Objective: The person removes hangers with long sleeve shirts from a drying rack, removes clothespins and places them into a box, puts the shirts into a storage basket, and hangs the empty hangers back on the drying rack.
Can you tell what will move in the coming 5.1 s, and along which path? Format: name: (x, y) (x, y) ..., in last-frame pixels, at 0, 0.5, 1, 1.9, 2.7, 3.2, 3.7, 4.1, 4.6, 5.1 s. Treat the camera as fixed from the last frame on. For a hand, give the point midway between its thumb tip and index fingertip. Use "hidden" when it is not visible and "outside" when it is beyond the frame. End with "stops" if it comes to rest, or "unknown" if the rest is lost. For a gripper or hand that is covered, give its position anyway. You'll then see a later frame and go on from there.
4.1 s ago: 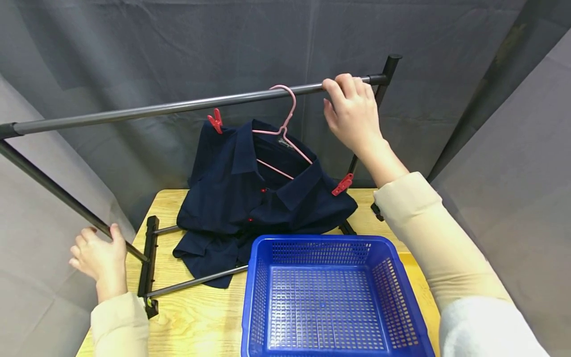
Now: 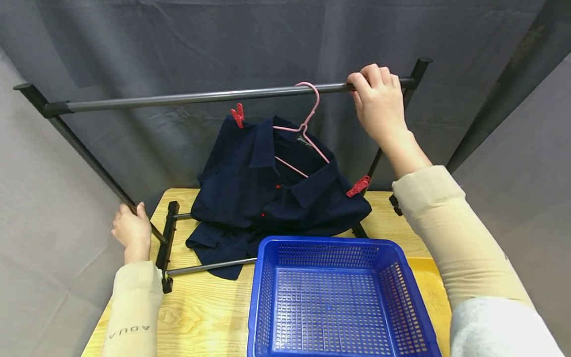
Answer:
black metal drying rack: hidden (242, 94) (247, 92) (256, 90) (267, 88) (270, 87) (275, 86) (280, 85) (286, 85) (290, 84)

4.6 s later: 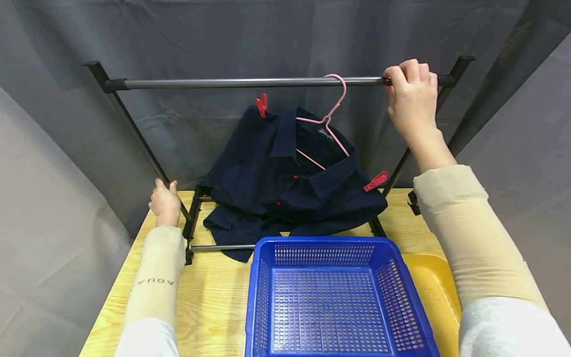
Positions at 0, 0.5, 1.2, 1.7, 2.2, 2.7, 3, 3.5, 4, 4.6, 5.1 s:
black metal drying rack: (282, 82) (286, 82) (291, 81) (293, 80) (296, 79) stops
left hand: (179, 180) (182, 179) (187, 177) (189, 176) stops
right hand: (393, 80) (395, 79) (401, 79) (403, 79) (406, 79) stops

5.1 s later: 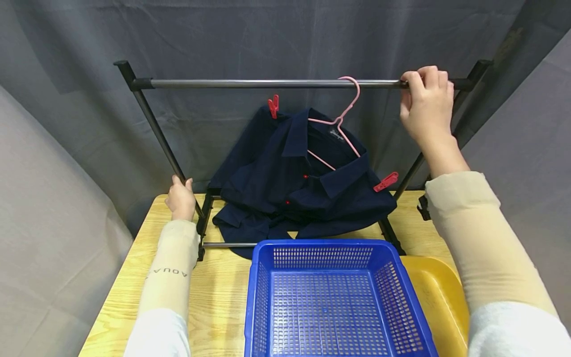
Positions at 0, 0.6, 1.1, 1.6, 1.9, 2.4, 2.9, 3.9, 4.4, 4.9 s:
right hand: (410, 86) (406, 104) (409, 145) (415, 173) (409, 186) (393, 192) (389, 194) (390, 195) (393, 193) (396, 191)

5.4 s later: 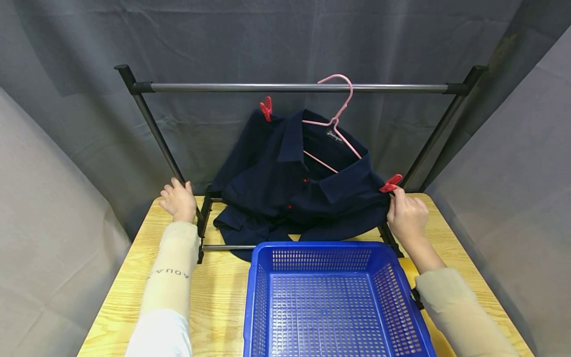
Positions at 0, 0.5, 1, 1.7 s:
navy shirt pinned on a pink hanger: (302, 182) (304, 193) (305, 203) (307, 192)
right hand: (399, 192) (407, 200) (415, 207) (429, 209)

